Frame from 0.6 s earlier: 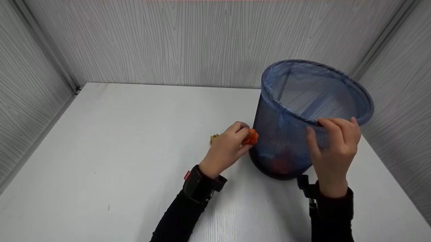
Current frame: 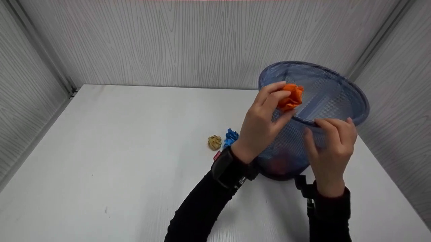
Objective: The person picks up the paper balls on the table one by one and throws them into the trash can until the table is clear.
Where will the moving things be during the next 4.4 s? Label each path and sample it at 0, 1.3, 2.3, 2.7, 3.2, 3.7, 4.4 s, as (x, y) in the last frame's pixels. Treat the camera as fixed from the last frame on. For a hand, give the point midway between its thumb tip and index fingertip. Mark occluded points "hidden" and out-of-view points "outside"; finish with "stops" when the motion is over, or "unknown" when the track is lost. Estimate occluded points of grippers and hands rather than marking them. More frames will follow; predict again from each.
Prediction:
gold paper ball: (215, 143) hidden (224, 135) (232, 124) (244, 120) (274, 119) hidden
left hand: (289, 100) (225, 131) (223, 132) (234, 120) (245, 118) (272, 121) (300, 104)

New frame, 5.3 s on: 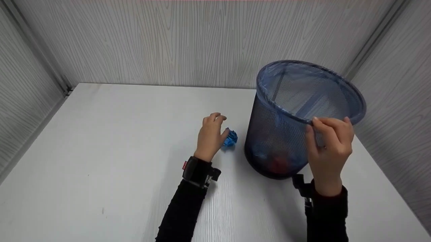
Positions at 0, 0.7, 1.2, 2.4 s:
blue paper ball: (230, 138) (233, 138) (230, 146) (242, 117)
left hand: (225, 122) (234, 142) (227, 146) (241, 121)

